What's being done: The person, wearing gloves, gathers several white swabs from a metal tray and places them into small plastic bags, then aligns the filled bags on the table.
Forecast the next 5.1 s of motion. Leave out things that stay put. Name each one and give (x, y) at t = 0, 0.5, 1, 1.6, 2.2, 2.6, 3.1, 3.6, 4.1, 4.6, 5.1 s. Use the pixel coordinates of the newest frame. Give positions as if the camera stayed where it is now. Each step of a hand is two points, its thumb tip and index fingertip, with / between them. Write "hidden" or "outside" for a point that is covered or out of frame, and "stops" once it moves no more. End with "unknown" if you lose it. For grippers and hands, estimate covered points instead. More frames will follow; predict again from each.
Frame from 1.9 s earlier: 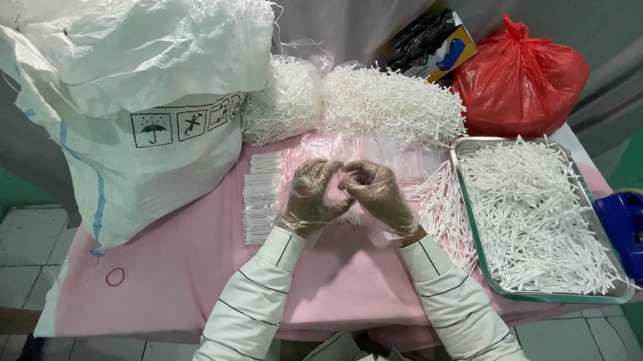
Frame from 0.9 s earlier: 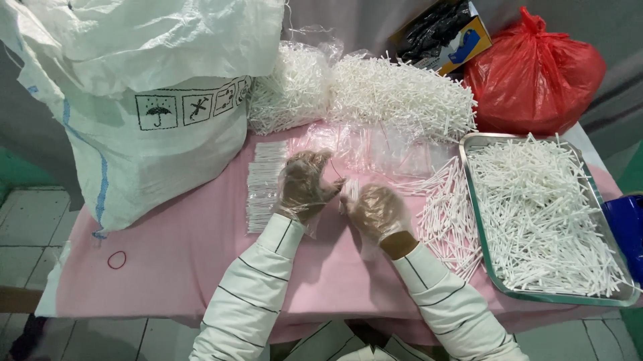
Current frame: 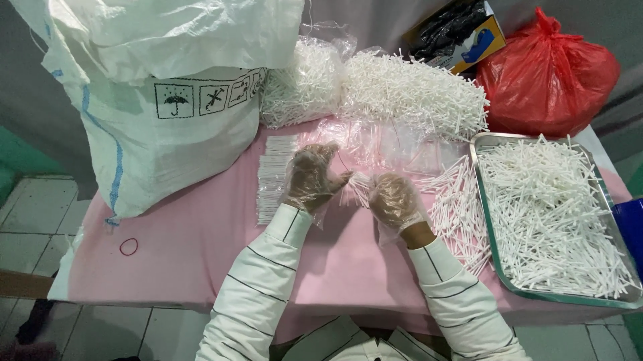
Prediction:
small clear plastic bag: (337, 167) (336, 169) (337, 169) (344, 175) (347, 174) (350, 180) (350, 181) (350, 178) (342, 170) stops
bunch of white cotton swabs: (359, 190) (361, 192) (377, 184) (369, 167) (366, 173) (359, 179) hidden hidden hidden hidden hidden
few white cotton swabs: hidden hidden hidden hidden hidden hidden (365, 201) (365, 201) (365, 201) (359, 197) (374, 168)
left hand: (354, 170)/(338, 146) (353, 174)/(337, 149) (354, 170)/(338, 148) (355, 162)/(342, 164) (311, 156)/(311, 166) (303, 165)/(303, 173) (295, 174)/(297, 176) (292, 180)/(295, 176) (290, 189)/(293, 178) (299, 193)/(301, 173) (315, 194)/(313, 165)
right hand: (388, 203)/(384, 183) (400, 191)/(398, 197) (376, 181)/(378, 187) (361, 173)/(362, 179) (365, 182)/(368, 193) (372, 189)/(365, 175) (363, 176)/(361, 170) (365, 177)/(361, 170) (364, 200)/(367, 193) (366, 199)/(374, 199) (374, 176)/(373, 182)

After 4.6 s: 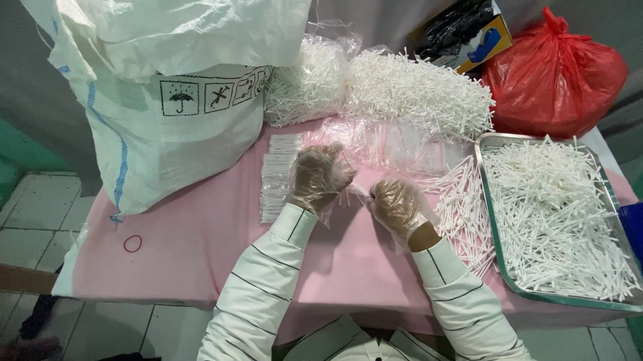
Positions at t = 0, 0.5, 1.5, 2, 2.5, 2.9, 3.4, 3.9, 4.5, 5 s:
small clear plastic bag: (342, 165) (343, 168) (340, 164) (336, 162) (336, 163) (348, 174) (351, 175) (332, 154) (333, 157) (335, 158)
few white cotton swabs: (362, 195) (377, 166) hidden hidden hidden hidden hidden hidden hidden hidden
few white cotton swabs: hidden (366, 195) (366, 195) (360, 192) (382, 166) (365, 170) hidden hidden hidden hidden
left hand: (301, 190)/(303, 170) (317, 192)/(316, 163) (327, 177)/(322, 156) (316, 165)/(318, 156) (329, 177)/(317, 155) (311, 188)/(313, 171) (301, 195)/(313, 181) (308, 168)/(318, 143) (333, 170)/(319, 148) (336, 177)/(331, 149)
right hand: (368, 197)/(376, 197) (377, 174)/(375, 180) (360, 176)/(364, 171) (369, 218)/(380, 201) (379, 169)/(380, 165) (368, 167)/(369, 171) (366, 167)/(374, 156) (348, 185)/(370, 180) (381, 189)/(370, 183) (382, 185)/(385, 173)

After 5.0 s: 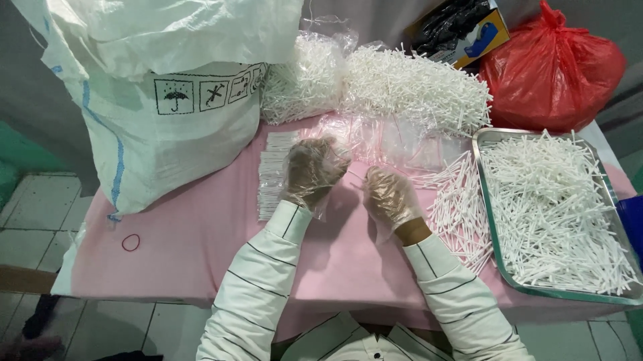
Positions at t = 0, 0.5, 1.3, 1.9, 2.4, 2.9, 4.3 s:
small clear plastic bag: (336, 154) (333, 154) (338, 158) (351, 168) (342, 159) (342, 158) (360, 165)
white cotton swab: (358, 178) (357, 181) (380, 163) (361, 160) hidden hidden hidden
left hand: (337, 173)/(332, 145) (329, 172)/(313, 147) (327, 179)/(306, 160) (316, 194)/(323, 157) (317, 146)/(336, 140) (343, 161)/(350, 156) (377, 167)/(375, 150)
right hand: (383, 181)/(385, 169) (376, 181)/(367, 178) (383, 172)/(399, 168) (368, 161)/(398, 147) (367, 181)/(373, 170) (385, 169)/(392, 153) (381, 155)/(380, 133)

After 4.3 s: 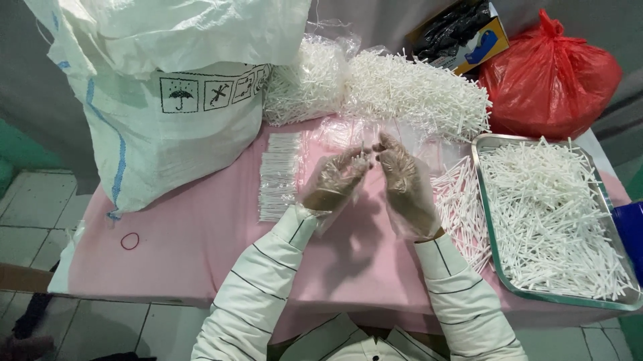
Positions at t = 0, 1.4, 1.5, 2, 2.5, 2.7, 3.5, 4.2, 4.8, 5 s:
small clear plastic bag: (357, 166) (358, 171) (358, 171) (359, 177) (359, 173) (364, 168) (362, 177) (319, 171) (283, 188) (281, 188)
left hand: (373, 169)/(371, 153) (366, 170)/(362, 164) (366, 169)/(362, 161) (378, 169)/(373, 159) (370, 169)/(366, 158) (368, 165)/(367, 166) (376, 176)/(370, 175) (309, 163)/(302, 142) (265, 175)/(255, 160) (268, 177)/(259, 160)
right hand: (376, 156)/(376, 135) (365, 159)/(367, 149) (365, 160)/(366, 152) (370, 169)/(367, 161) (369, 162)/(369, 163) (382, 155)/(381, 159) (366, 160)/(366, 162) (335, 167)/(339, 173) (302, 183)/(307, 177) (295, 196)/(299, 184)

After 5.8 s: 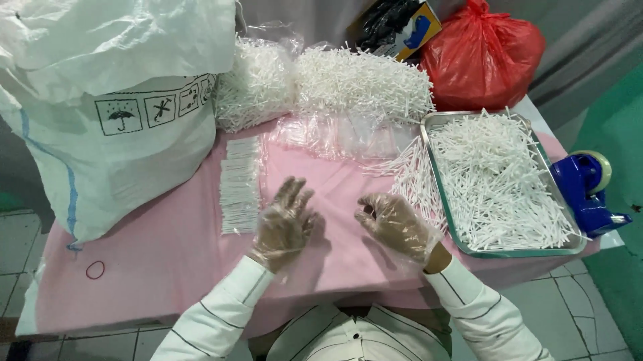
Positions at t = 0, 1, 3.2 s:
handful of white cotton swabs: (407, 183) (407, 183) (389, 162)
left hand: (317, 209)/(315, 193) (389, 183)/(378, 173) (386, 180)/(391, 175)
right hand: (354, 215)/(351, 207) (450, 190)/(444, 198) (400, 190)/(395, 186)

